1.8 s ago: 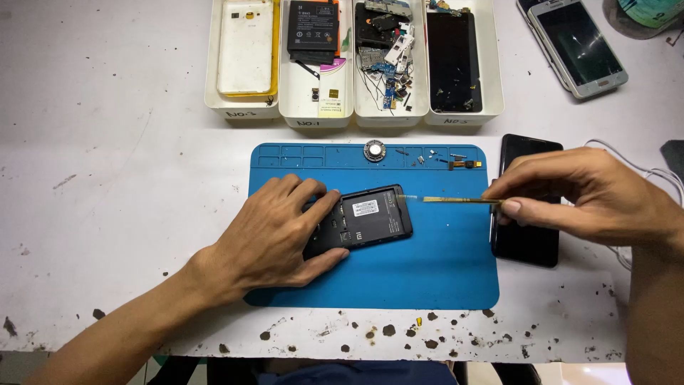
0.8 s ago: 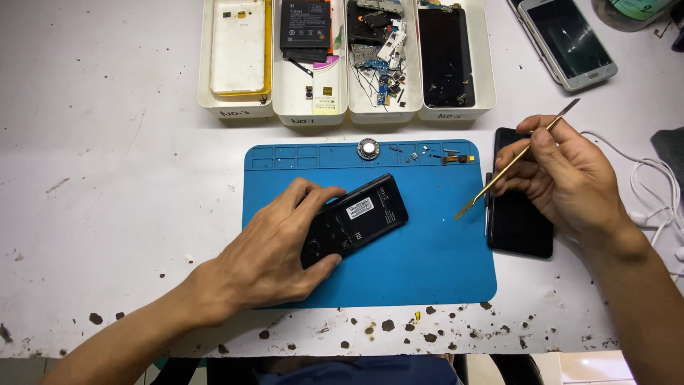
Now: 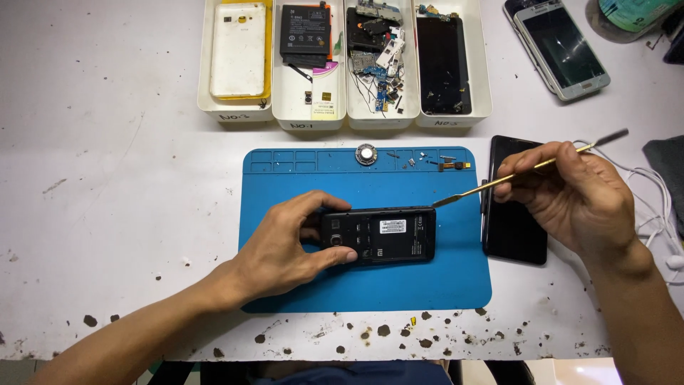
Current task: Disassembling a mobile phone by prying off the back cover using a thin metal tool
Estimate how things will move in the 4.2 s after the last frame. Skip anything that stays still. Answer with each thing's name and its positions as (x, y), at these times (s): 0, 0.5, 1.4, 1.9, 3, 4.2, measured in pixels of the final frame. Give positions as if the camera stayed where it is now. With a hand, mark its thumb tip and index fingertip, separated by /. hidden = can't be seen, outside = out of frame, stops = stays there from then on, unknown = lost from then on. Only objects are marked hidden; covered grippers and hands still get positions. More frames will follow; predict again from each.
thin gold metal pry tool: (531, 169) (519, 173) (481, 200) (459, 187) (475, 199) (496, 221)
left hand: (354, 254)/(349, 211) (352, 244)/(348, 216) (352, 244)/(353, 213) (353, 244)/(356, 209) (357, 249)/(359, 224) (359, 248)/(357, 226)
right hand: (565, 147)/(519, 169) (683, 184)/(520, 161) (498, 213)/(472, 216) (434, 200)/(412, 178) (412, 218)/(409, 213) (433, 223)/(411, 201)

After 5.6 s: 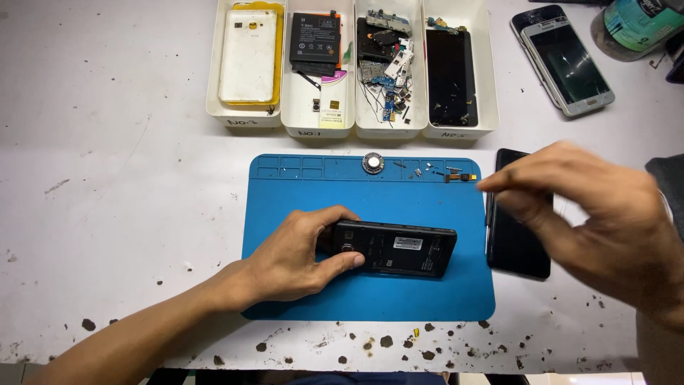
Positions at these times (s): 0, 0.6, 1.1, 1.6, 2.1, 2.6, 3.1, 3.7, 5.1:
thin gold metal pry tool: hidden (543, 189) (543, 207) (543, 213) (545, 227) (545, 228) (546, 233) (524, 237) (486, 237)
right hand: (503, 206)/(492, 184) (553, 187)/(553, 177) (549, 208)/(553, 197) (547, 216)/(554, 208) (536, 233)/(546, 220) (542, 232)/(546, 221) (542, 239)/(548, 227) (535, 254)/(538, 233) (525, 254)/(500, 233)

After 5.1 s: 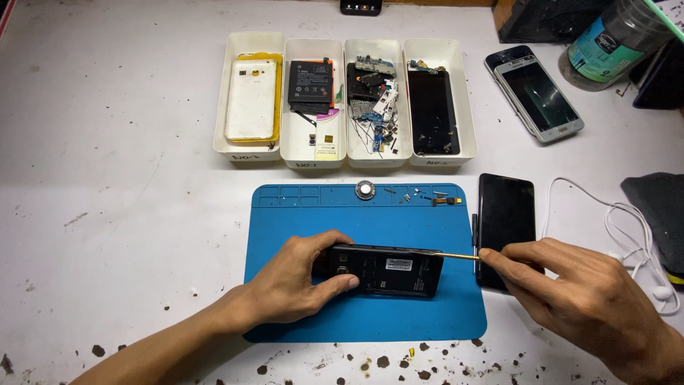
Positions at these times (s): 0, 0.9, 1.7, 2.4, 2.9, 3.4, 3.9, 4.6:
thin gold metal pry tool: (472, 257) (472, 259) (482, 243) (473, 230) (486, 246) (490, 261) (486, 264) (480, 261)
left hand: (358, 280)/(357, 257) (358, 281)/(358, 257) (352, 278)/(365, 242) (357, 292)/(364, 245) stops
right hand: (510, 272)/(484, 253) (505, 278)/(484, 259) (500, 260)/(472, 229) (445, 235)/(429, 222) (453, 249)/(447, 247) (448, 264)/(432, 254) (445, 269)/(430, 258) (446, 270)/(428, 256)

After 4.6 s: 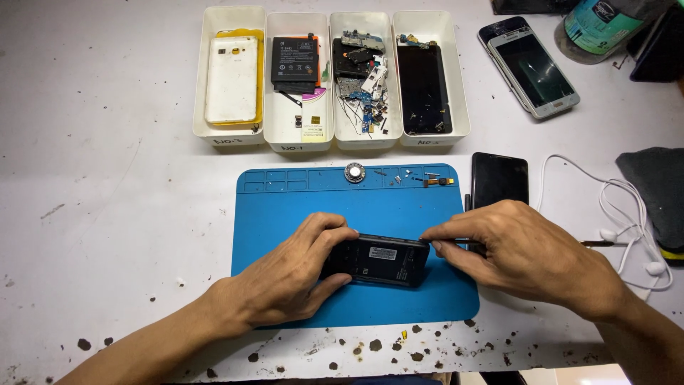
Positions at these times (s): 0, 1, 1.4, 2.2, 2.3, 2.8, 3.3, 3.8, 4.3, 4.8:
right hand: (438, 251)/(419, 237) (430, 253)/(414, 235) (429, 249)/(411, 230) (435, 254)/(414, 236) (432, 252)/(414, 237) (431, 254)/(413, 236) (431, 250)/(412, 233) (440, 254)/(419, 236) (449, 253)/(427, 243) (424, 261)/(412, 234)

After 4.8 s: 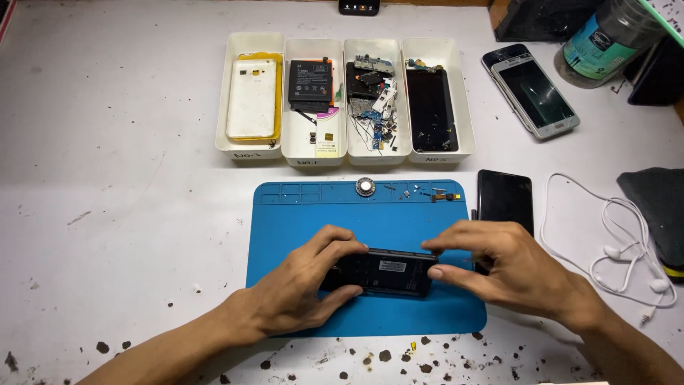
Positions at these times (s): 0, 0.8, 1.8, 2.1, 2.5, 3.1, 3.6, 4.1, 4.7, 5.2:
black phone with white label: (381, 272) (375, 271) (373, 270) (374, 270) (373, 270) (368, 271) (364, 274) (356, 275) (378, 267) (378, 267)
thin gold metal pry tool: (481, 262) (409, 250) (390, 249) (390, 249) (379, 250) (355, 248) (343, 247) (332, 245) (410, 248) (445, 251)
left hand: (358, 289)/(365, 248) (355, 271)/(357, 262) (354, 270)/(356, 261) (354, 270)/(356, 260) (354, 271)/(355, 259) (354, 272)/(356, 260) (354, 274)/(357, 252) stops
right hand: (433, 274)/(421, 247) (417, 256)/(385, 221) (417, 264)/(388, 248) (417, 268)/(391, 248) (408, 265)/(378, 247) (383, 263)/(358, 246) (368, 263)/(347, 248) (352, 262)/(341, 251) (457, 262)/(426, 245) (511, 269)/(481, 252)

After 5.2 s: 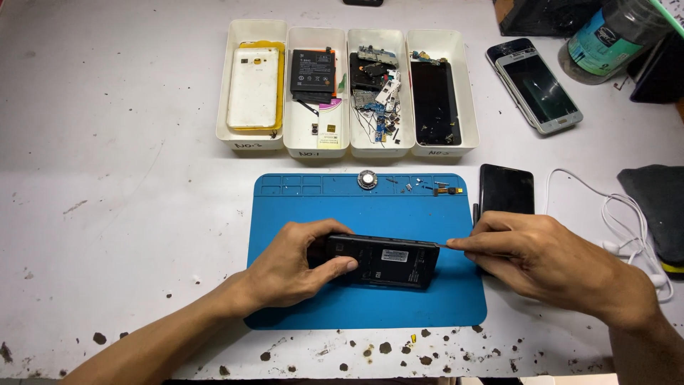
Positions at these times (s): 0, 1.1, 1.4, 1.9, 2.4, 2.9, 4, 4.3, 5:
black phone with white label: (381, 261) (395, 262) (388, 257) (387, 259) (387, 260) (387, 259) (406, 244) (409, 249) (404, 253)
thin gold metal pry tool: (447, 246) (479, 255) (474, 249) (477, 250) (477, 250) (474, 248) (507, 253) (482, 246) (443, 231)
left hand: (354, 265)/(357, 247) (397, 260)/(376, 265) (385, 250)/(363, 258) (385, 250)/(363, 257) (384, 251)/(361, 258) (384, 250)/(361, 257) (388, 233)/(397, 225) (402, 240)/(419, 222) (397, 229)/(415, 222)
right hand: (513, 264)/(483, 247) (432, 285)/(423, 239) (448, 247)/(427, 224) (436, 250)/(428, 233) (435, 253)/(432, 237) (434, 250)/(430, 236) (465, 241)/(454, 215) (463, 241)/(450, 222) (472, 245)/(449, 225)

